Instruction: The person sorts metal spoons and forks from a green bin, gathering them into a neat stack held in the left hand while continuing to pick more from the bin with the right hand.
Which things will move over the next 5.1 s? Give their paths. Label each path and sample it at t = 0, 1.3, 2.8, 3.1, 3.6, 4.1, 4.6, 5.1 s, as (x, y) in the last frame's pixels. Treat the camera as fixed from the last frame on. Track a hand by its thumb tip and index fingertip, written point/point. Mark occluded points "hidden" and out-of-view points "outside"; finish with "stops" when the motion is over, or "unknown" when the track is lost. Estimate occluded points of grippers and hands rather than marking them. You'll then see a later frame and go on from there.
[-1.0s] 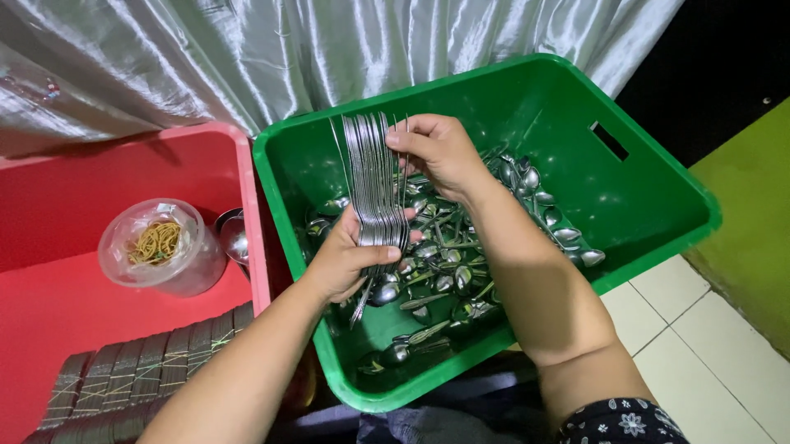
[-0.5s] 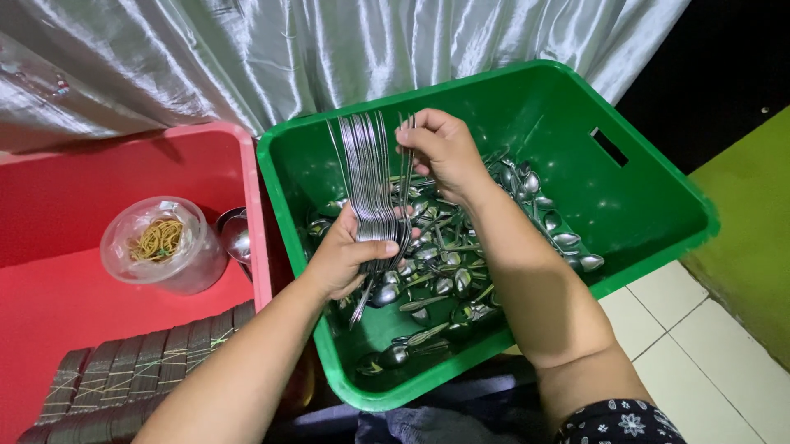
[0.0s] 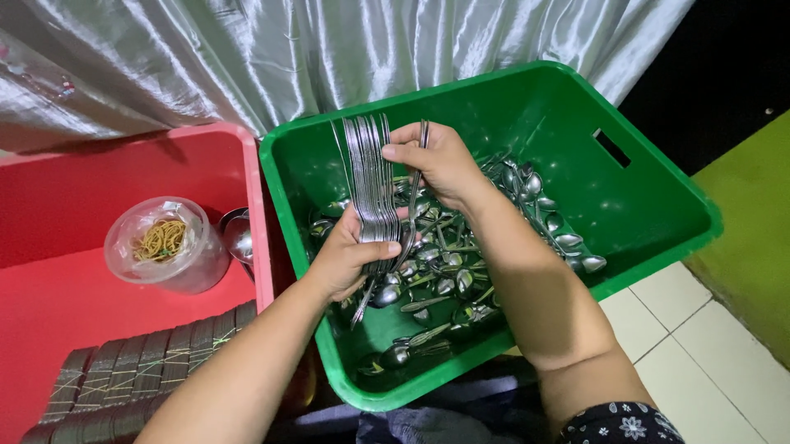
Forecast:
left hand: (400, 249)/(386, 207) (400, 246)/(389, 190) (400, 248)/(388, 201) (399, 249)/(385, 209) (398, 249)/(383, 209) (396, 249)/(383, 209) (395, 241)/(380, 203) (389, 236)/(372, 198)
right hand: (387, 152)/(393, 141) (390, 151)/(397, 142) (379, 160)/(388, 153) (384, 161)/(393, 154) (385, 159)/(390, 149) (382, 159)/(388, 151) (385, 150)/(391, 143) (399, 136)/(400, 133)

